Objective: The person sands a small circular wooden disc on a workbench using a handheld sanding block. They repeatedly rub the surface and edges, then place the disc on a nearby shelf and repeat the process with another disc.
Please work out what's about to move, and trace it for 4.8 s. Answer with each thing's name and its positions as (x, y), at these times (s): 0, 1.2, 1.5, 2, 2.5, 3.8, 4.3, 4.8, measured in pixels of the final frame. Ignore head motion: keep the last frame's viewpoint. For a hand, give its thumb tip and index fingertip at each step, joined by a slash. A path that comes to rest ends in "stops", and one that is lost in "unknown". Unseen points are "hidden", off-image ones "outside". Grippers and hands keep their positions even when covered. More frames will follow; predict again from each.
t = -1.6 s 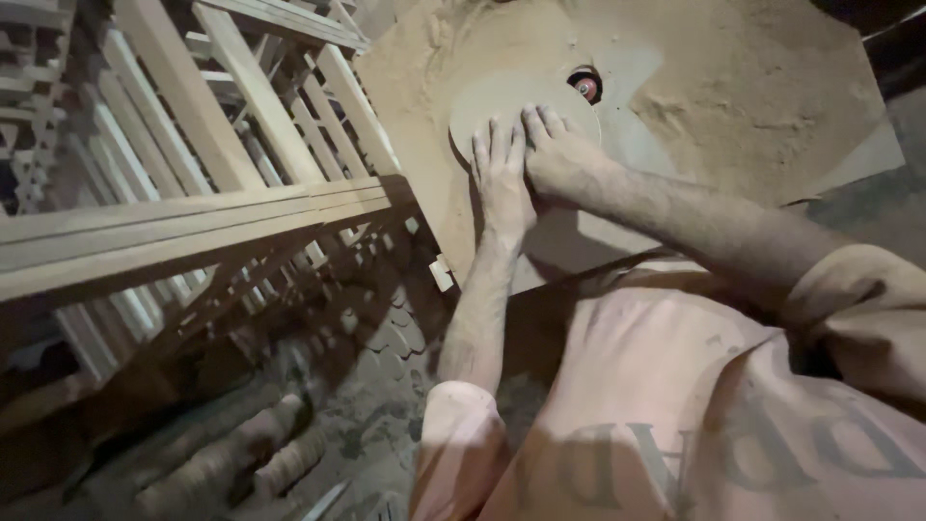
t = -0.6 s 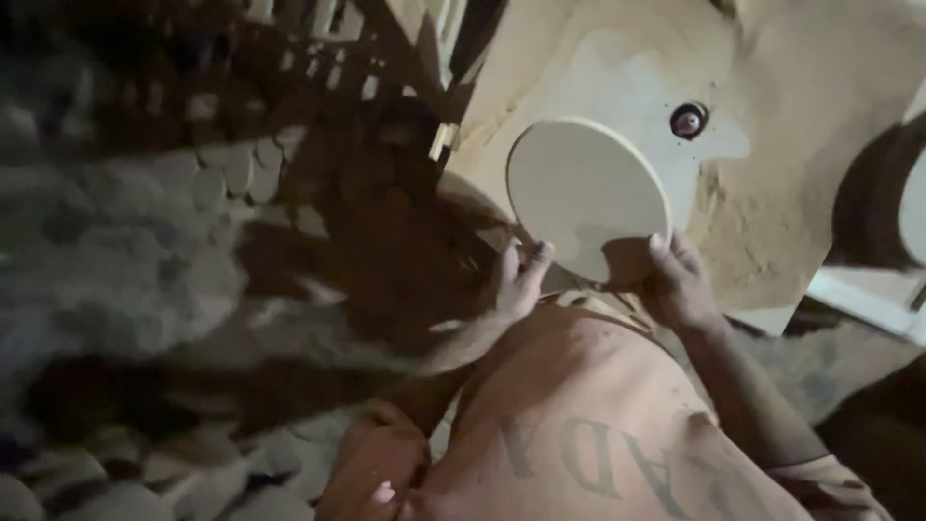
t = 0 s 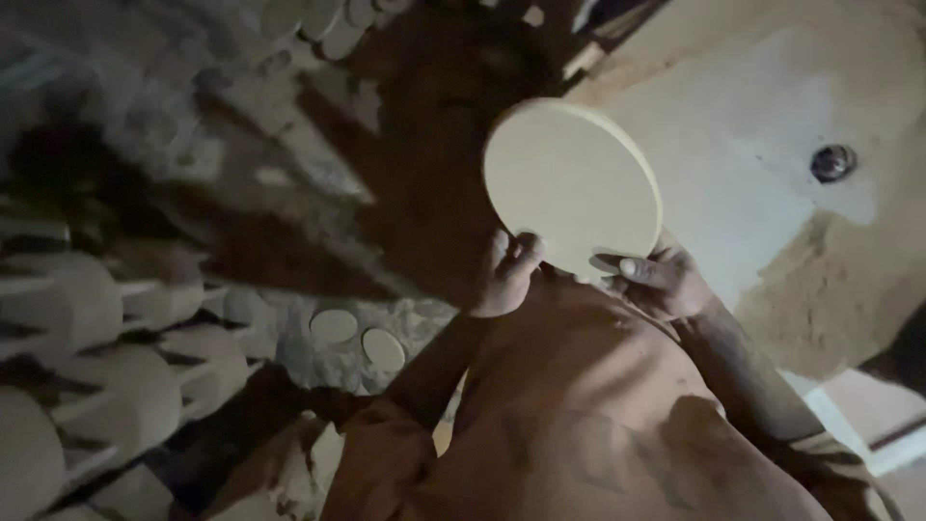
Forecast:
oval wooden disc: (572, 188) (494, 249) (412, 327) (277, 367) (277, 367) hidden hidden hidden
left hand: (541, 238)/(542, 225) (476, 289)/(463, 282) (428, 324)/(412, 327) (375, 338)/(351, 354) (432, 292)/(413, 297) (769, 345)/(762, 323) (838, 311)/(848, 284) (919, 315)/outside
right hand: (624, 263)/(603, 235) (552, 316)/(537, 299) (582, 331)/(563, 321) (592, 325)/(578, 306) (602, 337)/(588, 321) outside outside outside

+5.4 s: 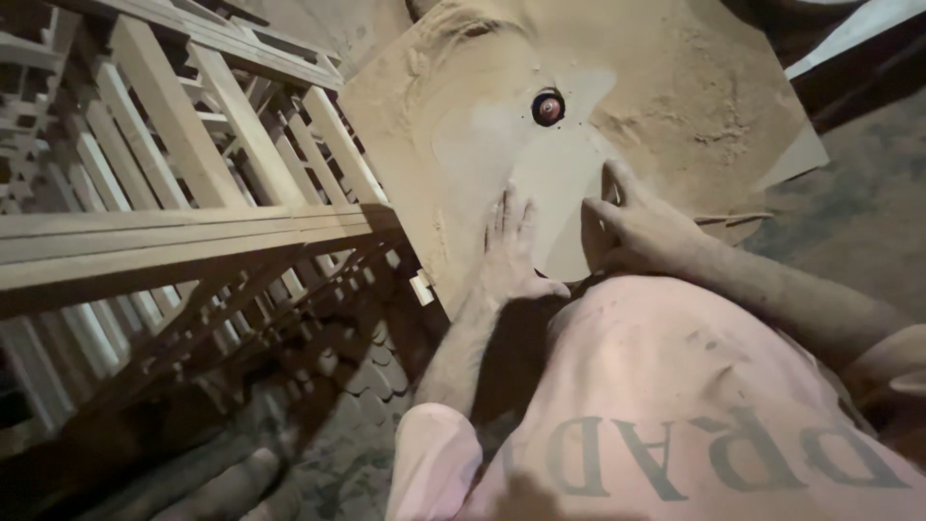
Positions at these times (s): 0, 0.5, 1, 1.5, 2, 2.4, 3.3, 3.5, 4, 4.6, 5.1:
oval wooden disc: (560, 203) (553, 212) (551, 210) (546, 216) (540, 218) (542, 216) (530, 231) (527, 234) (528, 209) (530, 202) (523, 203)
left hand: (571, 297)/(528, 199) (560, 295)/(521, 203) (561, 294)/(519, 203) (563, 298)/(519, 203) (568, 300)/(516, 209) (564, 289)/(511, 208) (532, 260)/(535, 210) (539, 276)/(531, 214) (530, 254)/(524, 196) (527, 216)/(521, 188) (510, 205)/(503, 187)
right hand: (601, 265)/(584, 207) (593, 271)/(584, 214) (584, 228)/(588, 189) (603, 244)/(578, 210) (595, 236)/(567, 213) (590, 252)/(573, 225) (573, 264)/(558, 239) (573, 262)/(558, 243) (568, 259)/(560, 235) (553, 254)/(548, 216) (542, 249)/(537, 214)

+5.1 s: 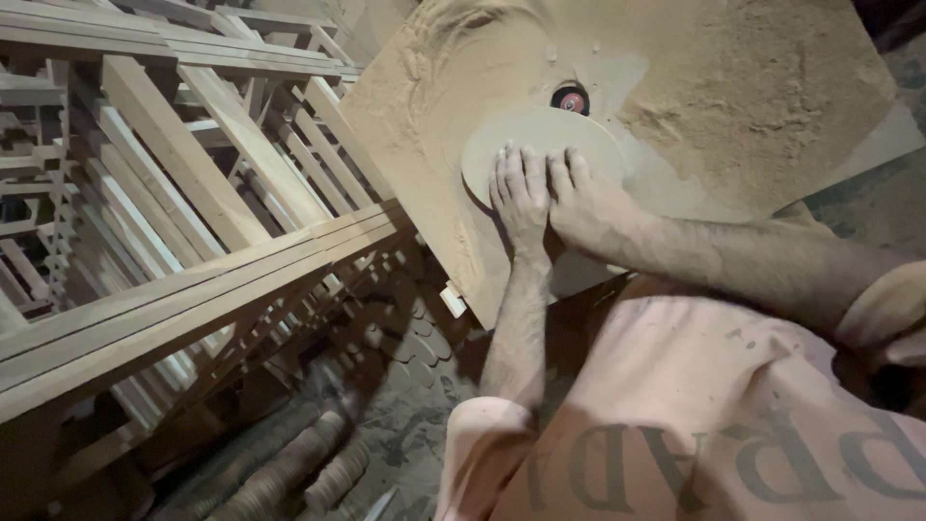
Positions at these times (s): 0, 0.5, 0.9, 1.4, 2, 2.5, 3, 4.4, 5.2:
oval wooden disc: (544, 165) (532, 162) (530, 182) (539, 177) (545, 164) (547, 176) (538, 188) (558, 173) (563, 161)
left hand: (532, 168)/(523, 149) (535, 173)/(510, 148) (530, 236)/(521, 157) (547, 217)/(527, 151) (559, 208)/(522, 153) (571, 218)/(516, 168) (550, 241)/(519, 169) (545, 211)/(530, 173) (565, 217)/(564, 144)
right hand: (566, 214)/(559, 176) (554, 200)/(541, 168) (552, 212)/(543, 181) (556, 206)/(550, 178) (550, 196)/(535, 162) (550, 200)/(538, 173) (555, 225)/(541, 188) (583, 209)/(579, 177) (583, 197)/(579, 152)

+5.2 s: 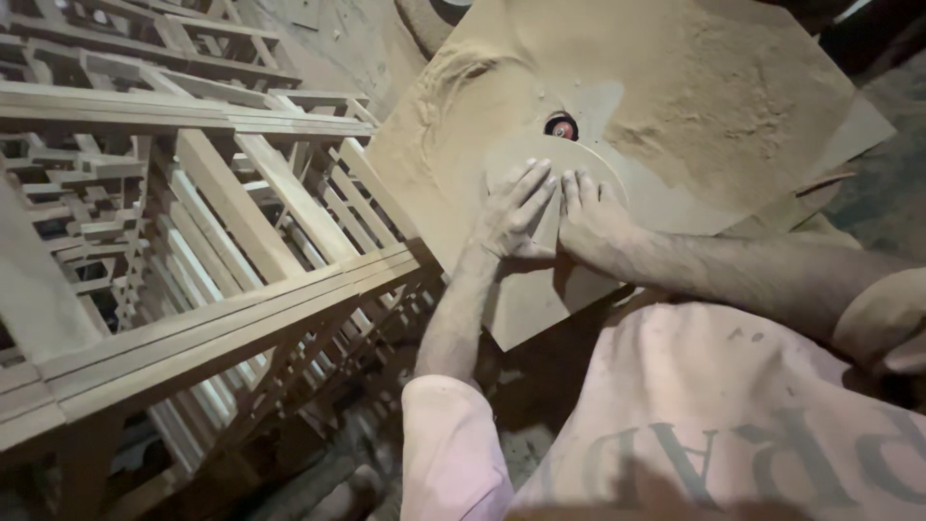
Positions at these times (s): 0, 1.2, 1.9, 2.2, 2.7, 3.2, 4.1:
oval wooden disc: (554, 192) (566, 189) (574, 186) (566, 188) (548, 194) (568, 185) (574, 204)
left hand: (559, 246)/(553, 176) (552, 205)/(549, 174) (567, 210)/(552, 181) (591, 228)/(545, 180) (550, 238)/(533, 185) (577, 235)/(540, 182) (618, 233)/(543, 205)
right hand: (575, 226)/(569, 183) (572, 214)/(562, 173) (573, 216)/(557, 180) (566, 218)/(549, 182) (571, 223)/(565, 180) (580, 229)/(573, 172) (561, 223)/(561, 192)

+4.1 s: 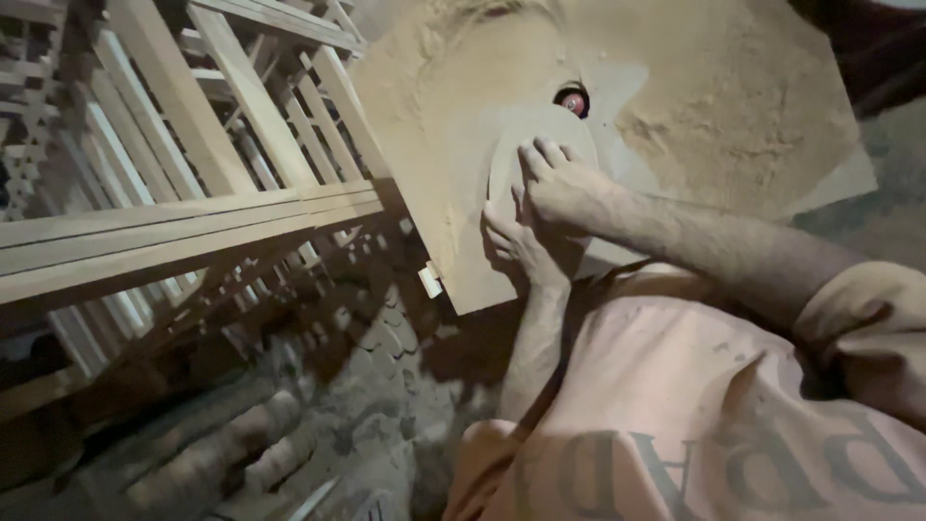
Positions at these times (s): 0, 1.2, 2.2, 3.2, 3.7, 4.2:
oval wooden disc: (543, 182) (539, 194) (552, 142) (502, 305) outside outside
left hand: (583, 215)/(511, 181) (538, 233)/(510, 180) (513, 163)/(499, 148) (510, 358)/(469, 357) outside outside
right hand: (528, 200)/(531, 168) (559, 232)/(549, 181) (548, 193)/(540, 148) (558, 369)/(516, 308) outside outside

